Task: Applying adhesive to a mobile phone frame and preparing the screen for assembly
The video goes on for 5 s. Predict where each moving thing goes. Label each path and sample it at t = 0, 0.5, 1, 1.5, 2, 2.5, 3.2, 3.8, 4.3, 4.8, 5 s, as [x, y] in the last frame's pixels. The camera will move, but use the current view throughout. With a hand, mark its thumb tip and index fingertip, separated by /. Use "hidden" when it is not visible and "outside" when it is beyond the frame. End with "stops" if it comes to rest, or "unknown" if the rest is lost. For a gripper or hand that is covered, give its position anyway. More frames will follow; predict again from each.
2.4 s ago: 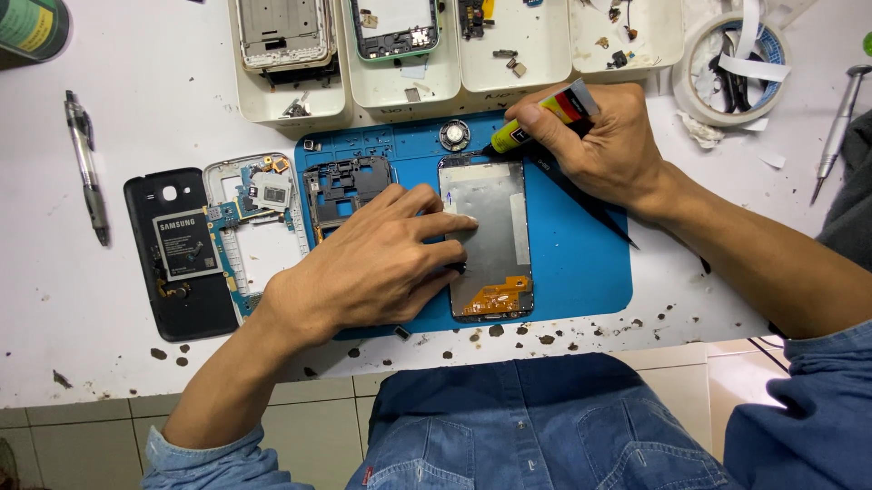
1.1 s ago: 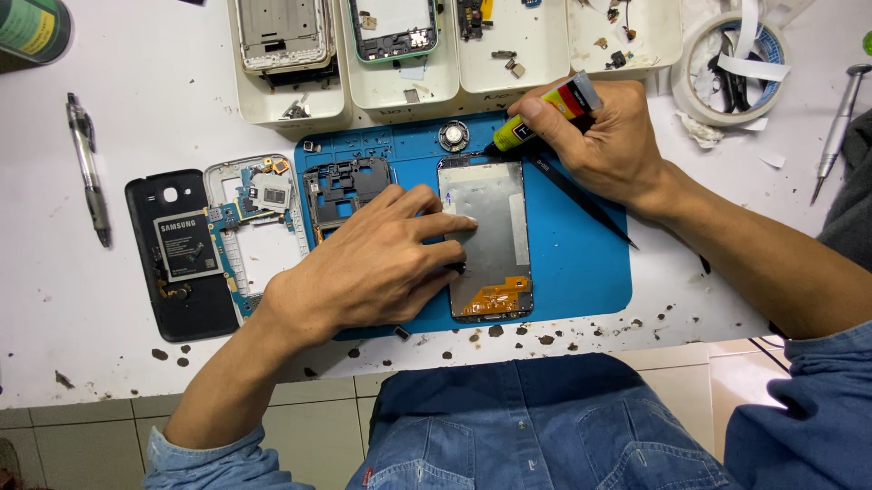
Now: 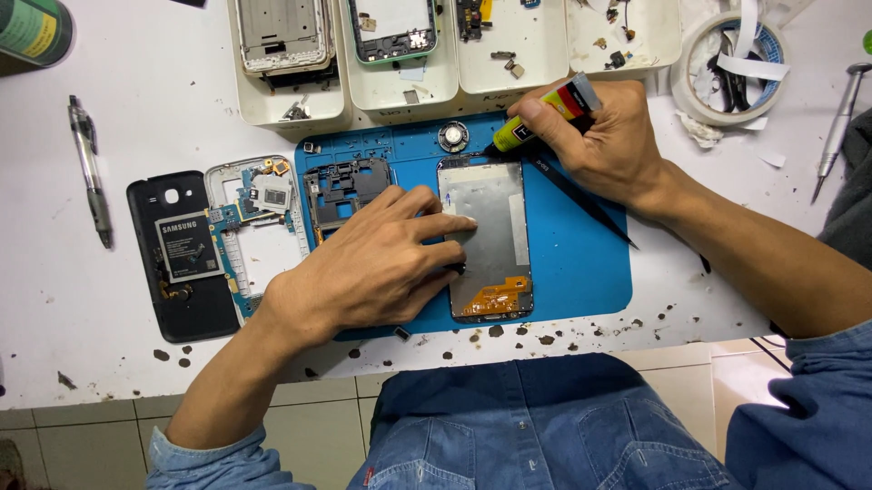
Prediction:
yellow T-7000 glue tube: [544, 113] [541, 114] [543, 114] [545, 115] [592, 78] [580, 104] [578, 110] stops
right hand: [524, 109]/[515, 116] [520, 110]/[515, 117] [525, 107]/[515, 113] [524, 109]/[519, 117] [579, 86]/[556, 84] [562, 101]/[545, 112] stops

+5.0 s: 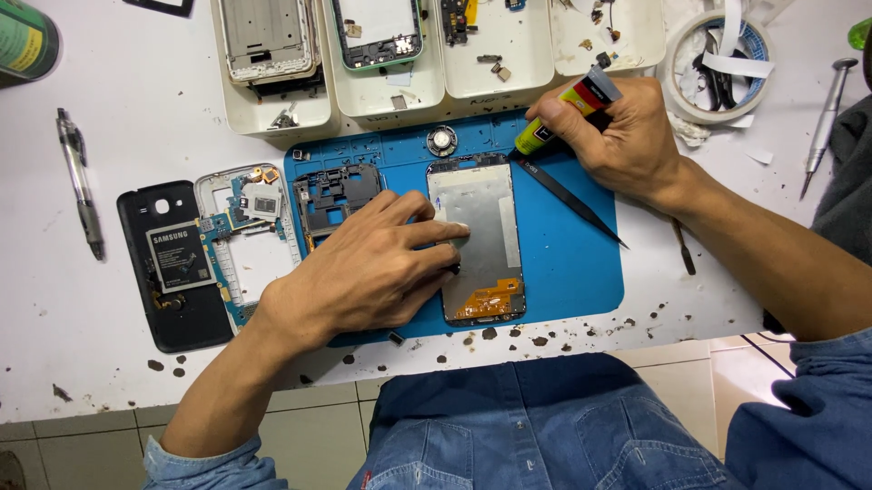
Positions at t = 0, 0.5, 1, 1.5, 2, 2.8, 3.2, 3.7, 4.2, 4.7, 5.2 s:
yellow T-7000 glue tube: [563, 113] [562, 114] [562, 117] [560, 118] [560, 116] [560, 119] [560, 119] [560, 114] [566, 112] [576, 104] [615, 69]
small black glue cap: [454, 268] [453, 268] [454, 268] [454, 269] [454, 269] [453, 269] [453, 269] [454, 270] [454, 269] [454, 270] [418, 220]
left hand: [450, 275]/[445, 264] [450, 277]/[445, 263] [449, 277]/[444, 263] [450, 276]/[443, 264] [450, 277]/[445, 263] [450, 275]/[440, 265] [449, 276]/[444, 264] [450, 275]/[443, 265] [450, 275]/[445, 264] [449, 277]/[449, 265] [411, 228]/[423, 221]
right hand: [543, 109]/[533, 118] [542, 113]/[533, 121] [542, 116]/[532, 127] [540, 116]/[529, 124] [539, 114]/[532, 119] [540, 122]/[530, 124] [538, 124]/[529, 126] [540, 113]/[531, 115] [544, 110]/[535, 118] [556, 99]/[544, 113] [617, 41]/[585, 79]

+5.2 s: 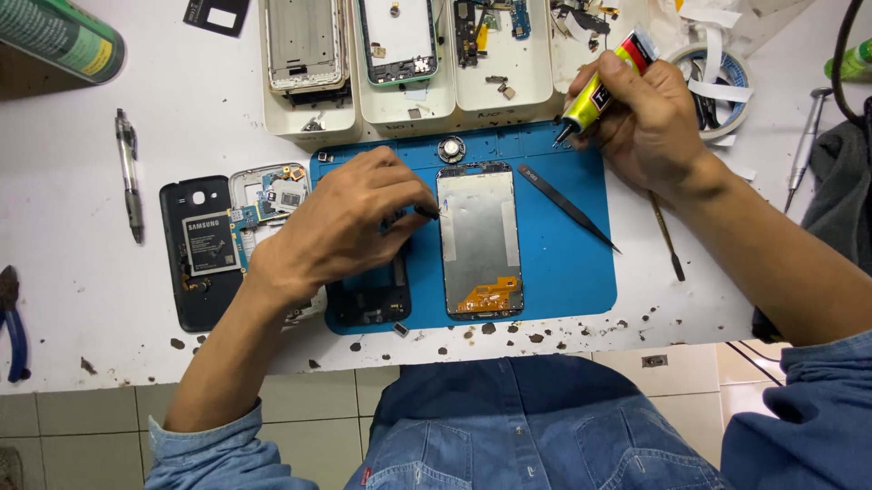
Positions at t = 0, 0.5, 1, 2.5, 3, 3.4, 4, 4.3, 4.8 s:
yellow T-7000 glue tube: [604, 86] [589, 108] [594, 106] [601, 93] [612, 85] [644, 66] [632, 76] [622, 88] [594, 105]
phone screen with orange flex cable: [480, 241] [480, 241] [480, 241] [480, 243] [477, 251] [494, 278] [477, 231] [470, 235] [471, 236]
small black glue cap: [426, 212] [452, 202] [448, 202] hidden hidden hidden hidden hidden hidden
left hand: [420, 221]/[431, 212] [457, 214]/[455, 203] [453, 210]/[452, 200] [470, 246]/[500, 251] [498, 250]/[500, 262] [501, 224]/[503, 252] [461, 238]/[453, 216] [452, 235]/[442, 210] [460, 236]/[424, 208]
right hand: [605, 62]/[578, 94] [591, 94]/[555, 122] [591, 102]/[560, 112] [632, 61]/[567, 86] [645, 51]/[576, 78] [679, 34]/[611, 55] [664, 37]/[597, 67] [656, 49]/[592, 78] [625, 69]/[565, 97]

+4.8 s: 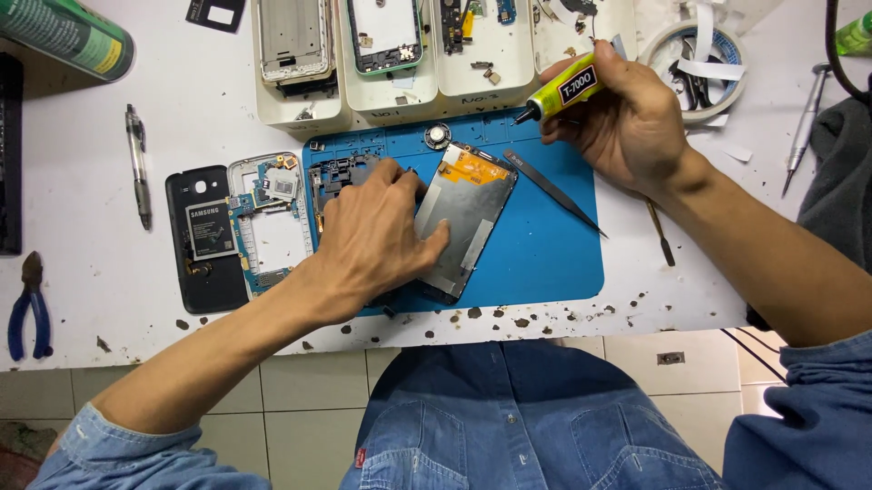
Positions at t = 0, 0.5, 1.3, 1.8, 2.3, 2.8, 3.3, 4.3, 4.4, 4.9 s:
yellow T-7000 glue tube: [574, 86] [532, 117] [507, 127] [503, 133] [504, 132] [502, 132] [503, 133] [501, 131] [503, 128] [500, 135]
small black glue cap: hidden [413, 200] hidden hidden hidden hidden hidden [468, 250] stops
left hand: [447, 221]/[414, 194] [452, 241]/[420, 219] [479, 315]/[469, 267] [471, 313]/[470, 265] [473, 311]/[462, 270] [472, 312]/[460, 272] [467, 317]/[472, 270] [466, 311]/[456, 264] stops
right hand: [602, 48]/[544, 78] [515, 123]/[500, 125] [488, 134]/[480, 121] [486, 137]/[478, 128] [487, 138]/[480, 124] [485, 138]/[479, 125] [485, 140]/[479, 127] [483, 139]/[478, 126] [486, 133]/[480, 120] [484, 142]/[477, 126]

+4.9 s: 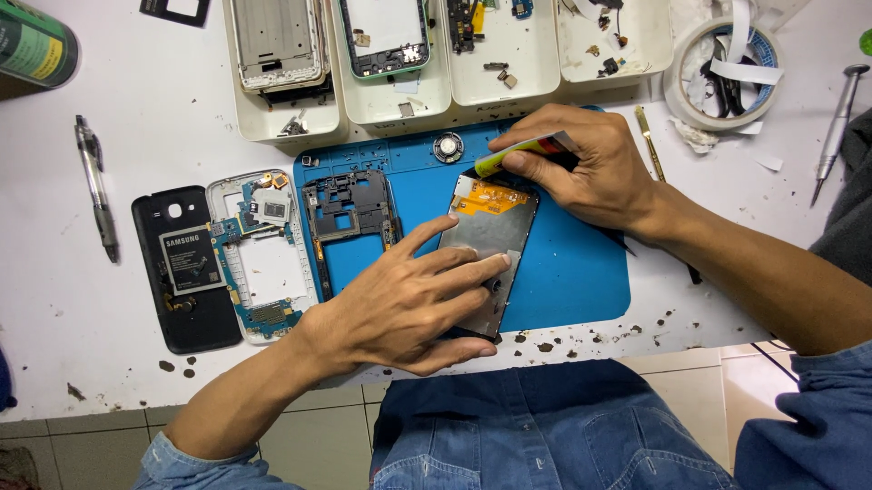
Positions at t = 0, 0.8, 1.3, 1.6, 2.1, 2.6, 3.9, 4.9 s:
yellow T-7000 glue tube: [523, 152] [521, 154] [523, 153] [528, 146] [528, 149] [526, 149] [533, 143] [576, 139]
right hand: [505, 160]/[496, 142] [503, 162]/[494, 146] [504, 160]/[497, 144] [509, 150]/[501, 137] [507, 156]/[501, 141] [507, 156]/[499, 141] [510, 146]/[505, 138] [556, 142]/[544, 143]

